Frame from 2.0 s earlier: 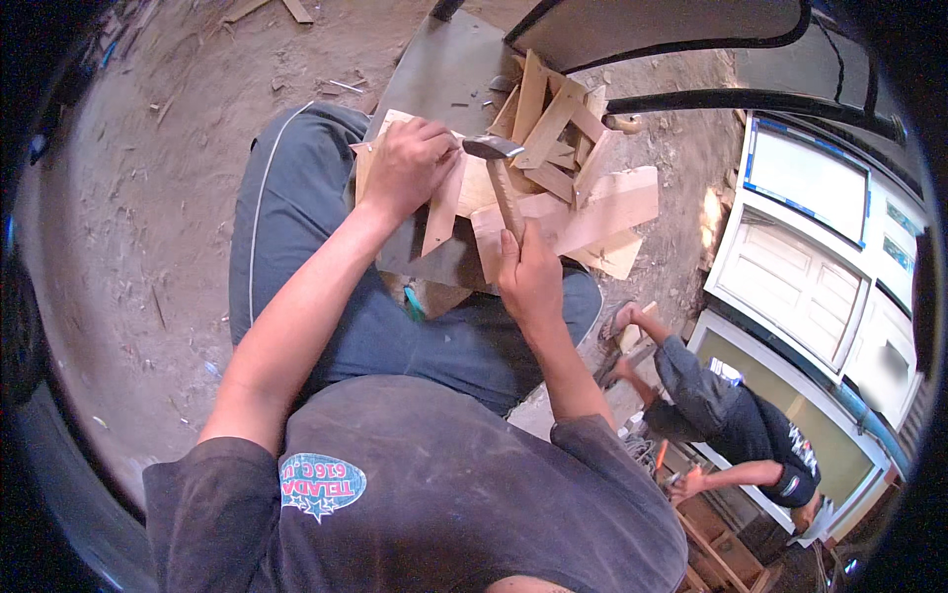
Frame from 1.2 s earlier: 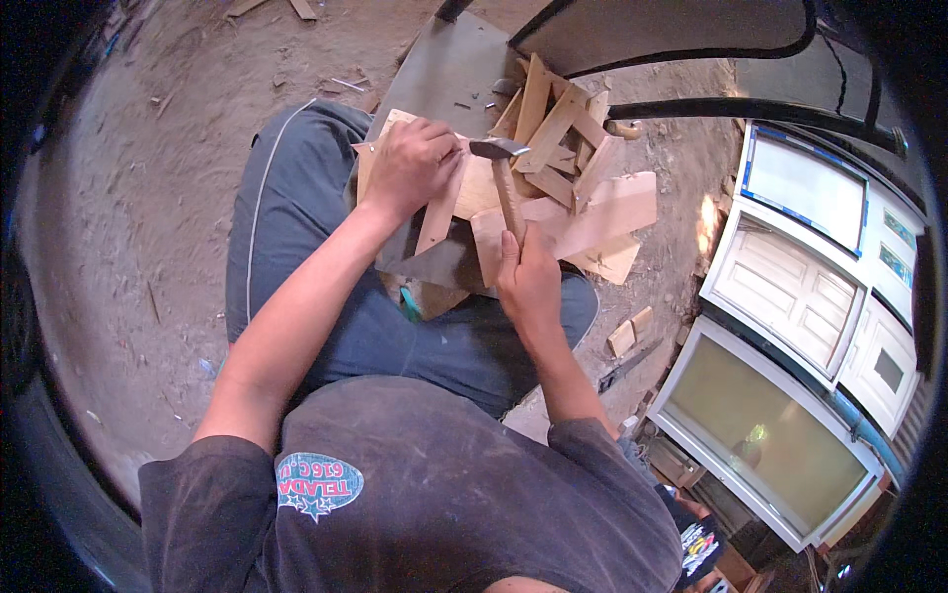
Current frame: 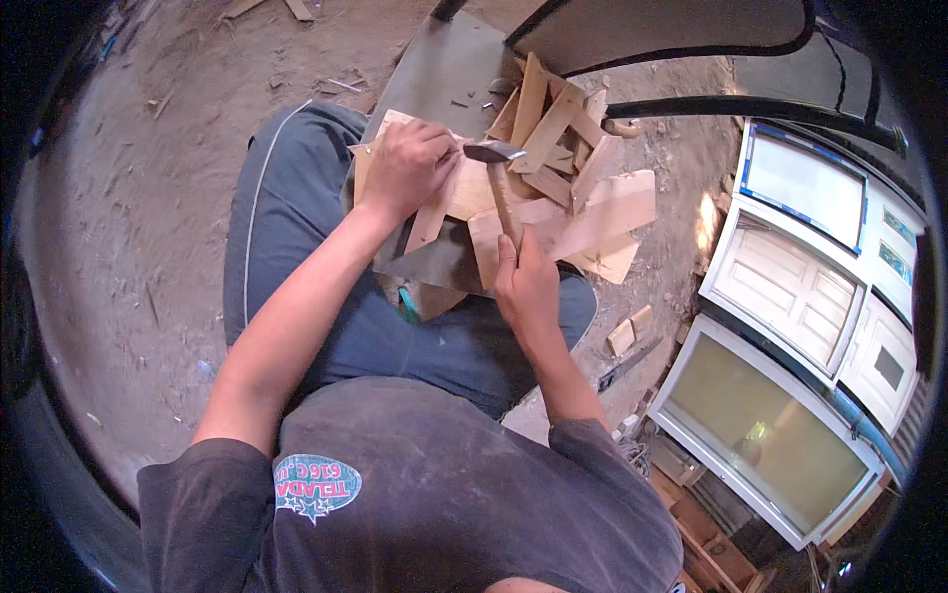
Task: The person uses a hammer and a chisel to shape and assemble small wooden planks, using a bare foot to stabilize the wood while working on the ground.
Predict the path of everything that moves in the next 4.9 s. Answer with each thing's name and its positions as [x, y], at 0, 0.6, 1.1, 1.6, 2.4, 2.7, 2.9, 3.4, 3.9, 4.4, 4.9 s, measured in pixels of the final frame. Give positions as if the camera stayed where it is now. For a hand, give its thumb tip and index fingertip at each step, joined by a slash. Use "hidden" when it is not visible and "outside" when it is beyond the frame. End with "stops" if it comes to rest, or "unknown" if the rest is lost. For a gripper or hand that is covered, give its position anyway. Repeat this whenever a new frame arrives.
hammer with wooden handle: [502, 196] [504, 197] [490, 192] [496, 197] [487, 190] [503, 190] [499, 191] [492, 190] [492, 192] [493, 191] [536, 229]
right hand: [500, 233]/[515, 236] [500, 234]/[514, 238] [493, 234]/[507, 239] [499, 237]/[511, 240] [494, 230]/[508, 235] [497, 229]/[510, 235] [497, 229]/[511, 235] [491, 229]/[507, 235] [495, 234]/[511, 239] [489, 229]/[504, 236] [533, 263]/[531, 274]

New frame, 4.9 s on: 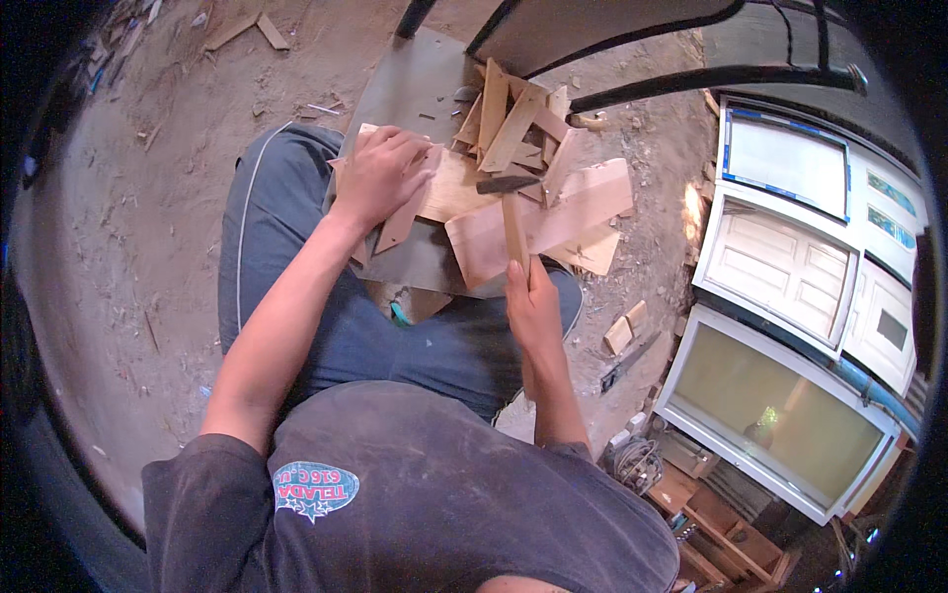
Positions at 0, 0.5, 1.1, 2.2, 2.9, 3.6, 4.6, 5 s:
hammer with wooden handle: [512, 227] [517, 266] [503, 249] [495, 223] [461, 148] [461, 142] [470, 266] [468, 263]
small frame of thin wooden slats: [403, 208] [411, 183] [418, 165] [417, 155] [427, 156] [428, 154] [428, 146] [412, 161]
left hand: [426, 175]/[426, 145] [424, 183]/[402, 126] [429, 153]/[394, 104] [408, 138]/[391, 97] [436, 146]/[397, 88] [438, 148]/[405, 87] [416, 144]/[384, 82] [336, 215]/[318, 161]
right hand: [512, 259]/[512, 272] [514, 294]/[513, 305] [500, 284]/[505, 282] [489, 259]/[489, 254] [471, 186]/[480, 177] [467, 179]/[475, 170] [456, 286]/[454, 261] [451, 272]/[451, 249]

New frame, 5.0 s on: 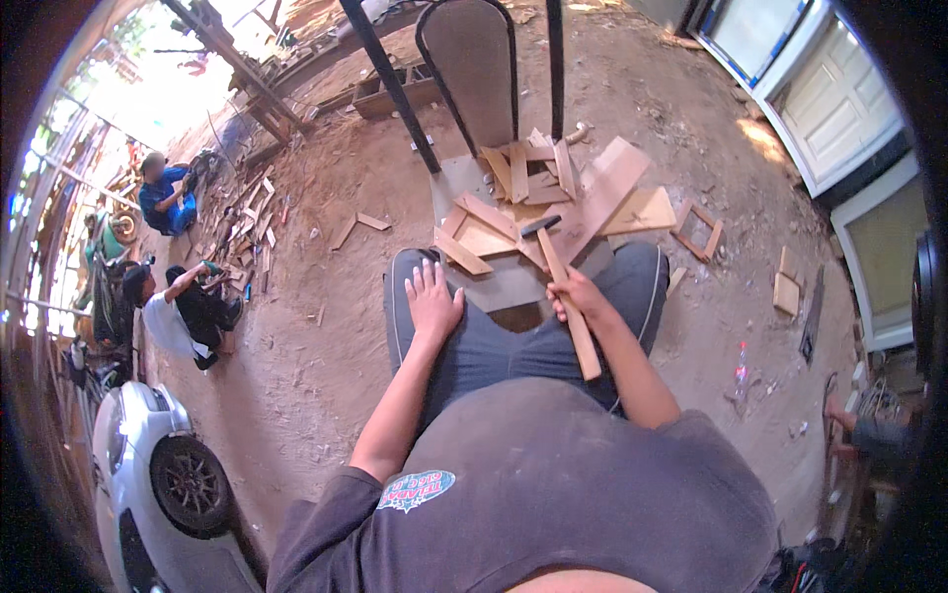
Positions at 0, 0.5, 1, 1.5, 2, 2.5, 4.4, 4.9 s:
hammer with wooden handle: [558, 273] [553, 275] [545, 279] [557, 275] [561, 272] [555, 265] [517, 200] [511, 211]
left hand: [461, 291]/[433, 263] [522, 321]/[501, 316] [530, 321]/[532, 304] [552, 315]/[529, 327] [553, 320]/[529, 334] [504, 272]/[497, 272] [491, 219]/[457, 198] [490, 220]/[457, 200]
right hand: [548, 283]/[544, 272] [540, 271]/[541, 274] [531, 275]/[529, 279] [544, 275]/[542, 281] [556, 276]/[547, 280] [558, 280]/[548, 284] [529, 230]/[542, 225] [532, 231]/[546, 228]

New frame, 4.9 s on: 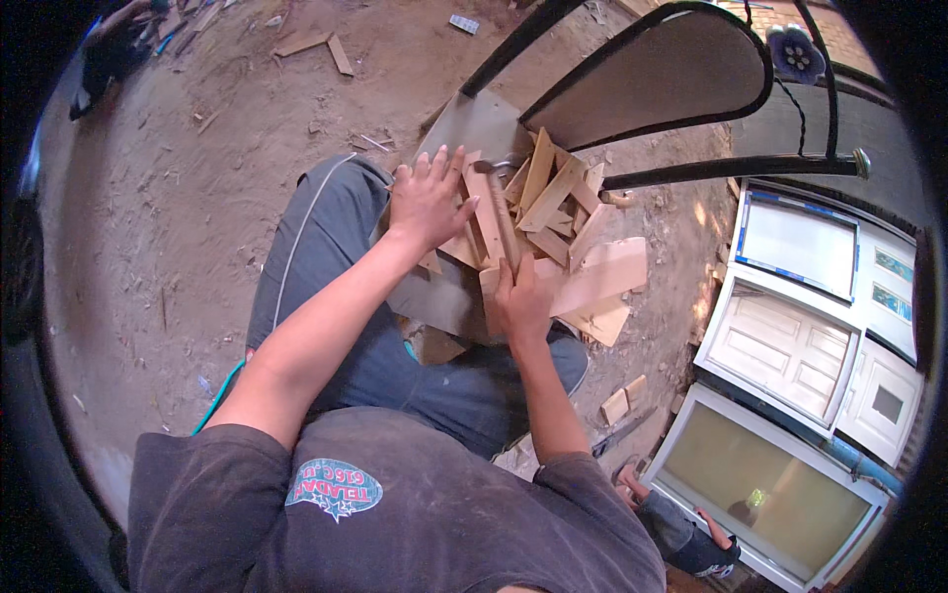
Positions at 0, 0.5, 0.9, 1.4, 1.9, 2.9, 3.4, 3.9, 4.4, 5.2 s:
hammer with wooden handle: [502, 216] [525, 209] [503, 222] [520, 220] [514, 219] [508, 218] [505, 216] [497, 217] [517, 221] [507, 218]
right hand: [505, 261]/[518, 267] [518, 256]/[529, 264] [506, 265]/[516, 265] [505, 261]/[507, 265] [497, 263]/[503, 266] [489, 264]/[498, 265] [497, 267]/[508, 268] stops

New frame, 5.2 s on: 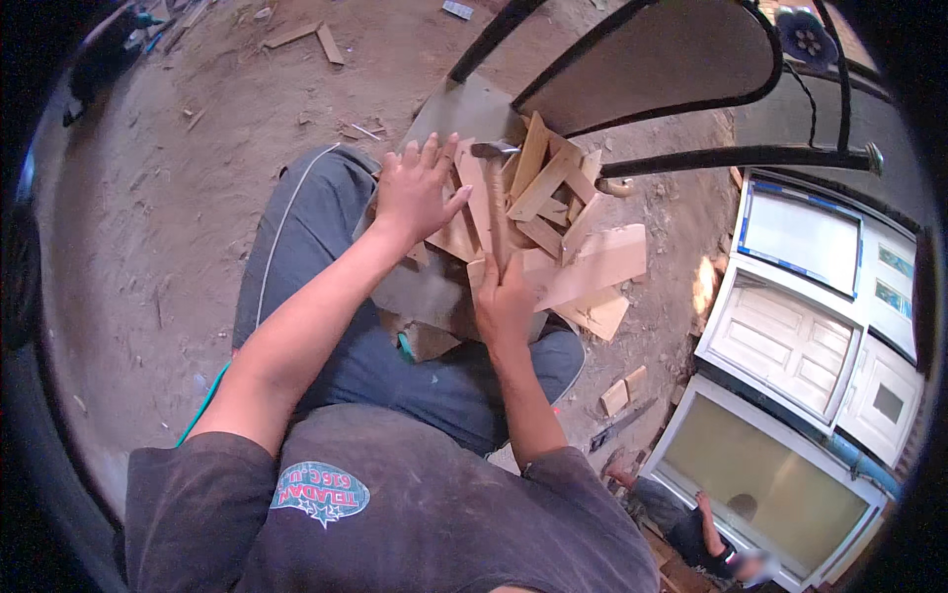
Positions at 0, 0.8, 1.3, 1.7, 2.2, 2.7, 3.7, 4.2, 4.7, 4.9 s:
hammer with wooden handle: [498, 208] [486, 208] [528, 214] [499, 225] [492, 202] [497, 199] [499, 202] [507, 199] [502, 206] [527, 204]
right hand: [489, 257]/[500, 260] [484, 255]/[498, 261] [507, 262]/[516, 270] [495, 271]/[507, 278] [493, 250]/[506, 260] [501, 247]/[513, 253] [492, 248]/[508, 253] [500, 245]/[511, 253] [492, 247]/[505, 256] [508, 249]/[520, 257]

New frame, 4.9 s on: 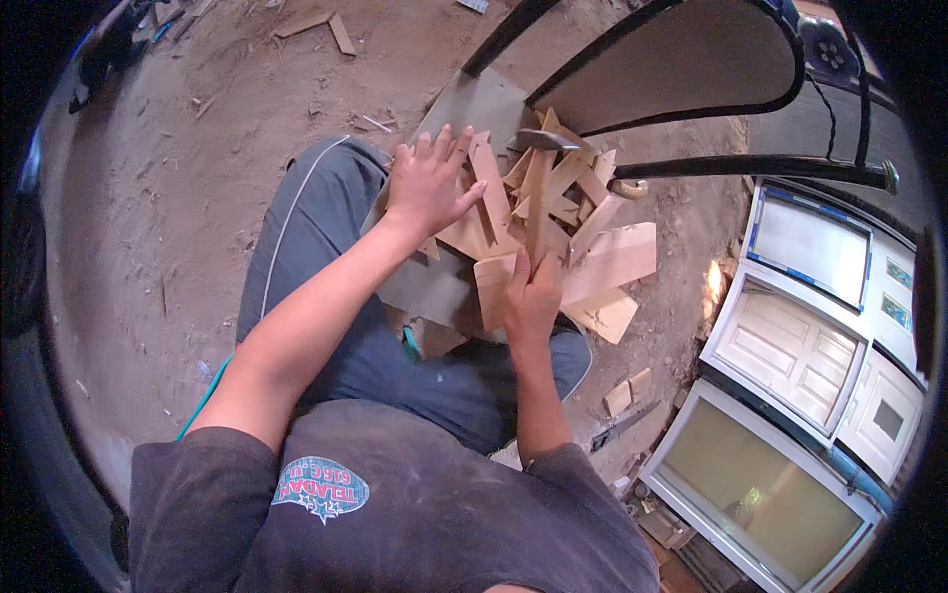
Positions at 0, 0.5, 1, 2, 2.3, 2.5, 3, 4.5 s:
hammer with wooden handle: [538, 205] [518, 210] [516, 202] [522, 205] [519, 204] [500, 201] [535, 219] [508, 335]
small frame of thin wooden slats: [483, 185] [478, 186] [482, 186] [482, 186] [483, 186] [476, 187] [478, 182] [474, 233]
left hand: [479, 183]/[469, 126] [478, 184]/[464, 128] [480, 183]/[468, 126] [482, 183]/[469, 126] [482, 182]/[470, 126] [484, 180]/[468, 124] [478, 184]/[465, 128] [441, 269]/[422, 263]
right hand: [516, 250]/[529, 258] [504, 253]/[517, 259] [505, 248]/[518, 255] [503, 251]/[514, 255] [502, 252]/[511, 257] [491, 246]/[504, 255] [516, 265]/[523, 276] [510, 374]/[521, 371]

